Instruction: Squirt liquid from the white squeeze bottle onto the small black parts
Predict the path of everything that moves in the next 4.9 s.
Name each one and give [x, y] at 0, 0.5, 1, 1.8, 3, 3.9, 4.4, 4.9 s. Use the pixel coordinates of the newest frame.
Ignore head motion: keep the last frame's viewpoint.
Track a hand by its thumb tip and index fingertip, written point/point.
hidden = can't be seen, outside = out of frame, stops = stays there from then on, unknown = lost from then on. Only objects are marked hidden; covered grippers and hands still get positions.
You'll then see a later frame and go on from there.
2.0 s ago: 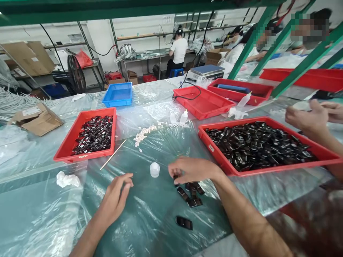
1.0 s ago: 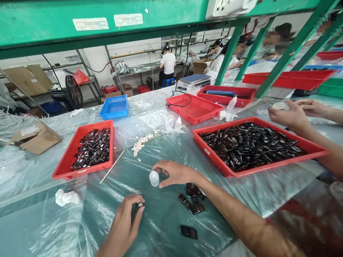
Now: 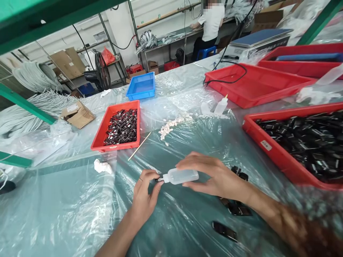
white squeeze bottle: [181, 176] [183, 178] [185, 182] [186, 165] [182, 180] [178, 169] [177, 166] [177, 166]
small black plastic part: [158, 179] [159, 180] [161, 181] [156, 189] [157, 181] [156, 177] [152, 177] [156, 184]
left hand: [159, 179]/[161, 179] [159, 179]/[163, 180] [158, 181]/[164, 181] [157, 190]/[161, 190] [163, 181]/[161, 180] [157, 177]/[160, 176] [154, 179]/[156, 178] [161, 187]/[163, 184]
right hand: [182, 180]/[176, 173] [184, 182]/[174, 176] [187, 185]/[172, 176] [183, 169]/[179, 161] [183, 182]/[175, 176] [179, 177]/[176, 166] [153, 146]/[161, 146] [170, 188]/[148, 184]

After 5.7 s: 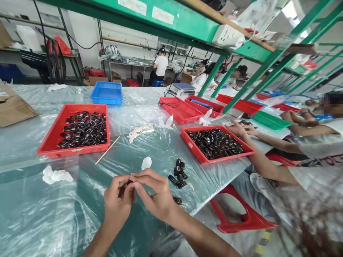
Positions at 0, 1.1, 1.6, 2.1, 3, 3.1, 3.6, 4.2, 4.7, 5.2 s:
small black plastic part: [128, 183] [123, 179] [125, 183] [124, 179] [128, 179] [129, 179] [134, 179] [140, 185] [141, 186] [143, 187]
right hand: [134, 182]/[123, 180] [153, 129]/[156, 126] [158, 129]/[161, 128] [159, 129]/[162, 133] [145, 174]/[145, 171] [145, 175]/[145, 172] [147, 173]/[148, 179] [148, 181]/[148, 185] [148, 184]/[148, 189] [149, 185]/[152, 190]

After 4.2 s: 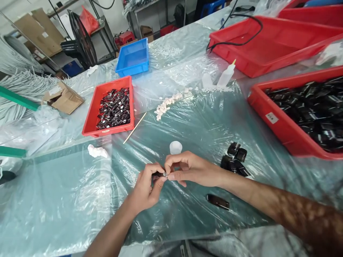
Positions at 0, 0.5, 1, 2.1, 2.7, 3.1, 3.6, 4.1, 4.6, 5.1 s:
small black plastic part: [159, 175] [158, 180] [160, 182] [161, 190] [132, 162] [105, 122] hidden hidden hidden hidden
small black plastic part: [213, 171] [213, 171] [213, 171] [213, 171] [213, 171] [213, 171] [213, 171] [195, 176] [176, 180] [157, 157]
left hand: [165, 178]/[163, 174] [168, 186]/[166, 181] [168, 187]/[167, 184] [171, 197]/[175, 190] [139, 158]/[132, 159] [115, 122]/[115, 122] [130, 137]/[136, 132] [203, 173]/[220, 171] [177, 183]/[186, 181] [156, 159]/[159, 158]
right hand: [163, 180]/[168, 178] [164, 183]/[169, 182] [165, 185]/[173, 186] [164, 199]/[172, 186] [204, 95]/[207, 104] [201, 96]/[203, 104] [203, 97]/[204, 104] [208, 95]/[206, 99] [188, 121]/[190, 123] [179, 158]/[170, 147]

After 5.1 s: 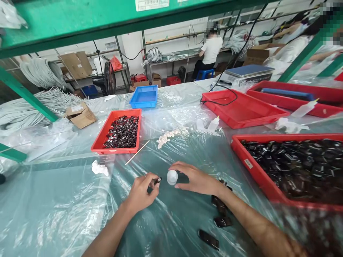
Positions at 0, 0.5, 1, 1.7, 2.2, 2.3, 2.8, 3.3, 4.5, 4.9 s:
white squeeze bottle: [172, 177] [170, 178] [173, 179] [174, 182] [175, 185] [175, 185] [177, 174] [174, 177] [176, 181] [178, 178]
left hand: [156, 183]/[159, 183] [151, 181]/[156, 179] [154, 181]/[158, 179] [155, 180]/[160, 180] [155, 182]/[159, 180] [155, 182]/[159, 180] [160, 186]/[155, 176] [152, 181]/[155, 180] [154, 181]/[159, 178] [153, 181]/[159, 177]
right hand: [176, 186]/[169, 174] [174, 183]/[167, 175] [177, 183]/[167, 173] [181, 188]/[167, 172] [181, 193]/[168, 187] [181, 192]/[168, 184] [176, 183]/[172, 169] [174, 184]/[168, 173] [179, 185]/[170, 176] [180, 182]/[173, 172]

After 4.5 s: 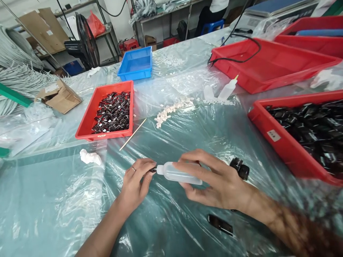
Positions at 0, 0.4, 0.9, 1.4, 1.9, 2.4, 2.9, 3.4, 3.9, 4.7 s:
white squeeze bottle: [180, 173] [183, 169] [181, 175] [182, 174] [184, 170] [184, 176] [180, 148] [172, 156] stops
small black plastic part: [153, 170] [151, 169] [156, 170] [156, 169] [155, 169] [155, 170] [151, 168] [148, 163] [147, 166] [156, 190]
left hand: [151, 171]/[157, 166] [150, 171]/[157, 166] [152, 171]/[159, 168] [152, 170]/[160, 168] [152, 171]/[158, 168] [153, 172]/[159, 168] [153, 170]/[158, 163] [147, 165]/[154, 160] [149, 167]/[153, 169] [161, 188]/[169, 191]
right hand: [184, 175]/[171, 167] [185, 171]/[174, 162] [185, 180]/[168, 175] [185, 178]/[169, 172] [188, 173]/[171, 165] [186, 179]/[171, 173] [177, 155]/[177, 143] [172, 127]/[169, 123] [160, 114]/[162, 111] [162, 190]/[149, 190]

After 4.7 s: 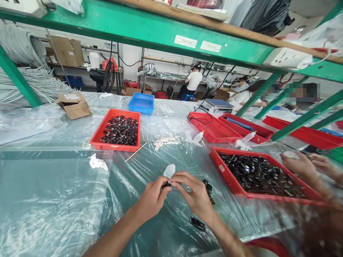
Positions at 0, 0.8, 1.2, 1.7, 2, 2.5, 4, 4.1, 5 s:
small black plastic part: [167, 185] [156, 178] [150, 184] [159, 188] [162, 188] [164, 189] [139, 170] [138, 166] hidden
left hand: [168, 186]/[174, 188] [162, 178]/[159, 184] [157, 180]/[151, 189] [164, 192]/[161, 191] [163, 193]/[163, 190] [166, 193]/[165, 191] [148, 165]/[139, 168] [146, 159]/[138, 163] [198, 236]/[207, 233]
right hand: [173, 183]/[166, 181] [187, 153]/[183, 154] [184, 135]/[185, 132] unknown

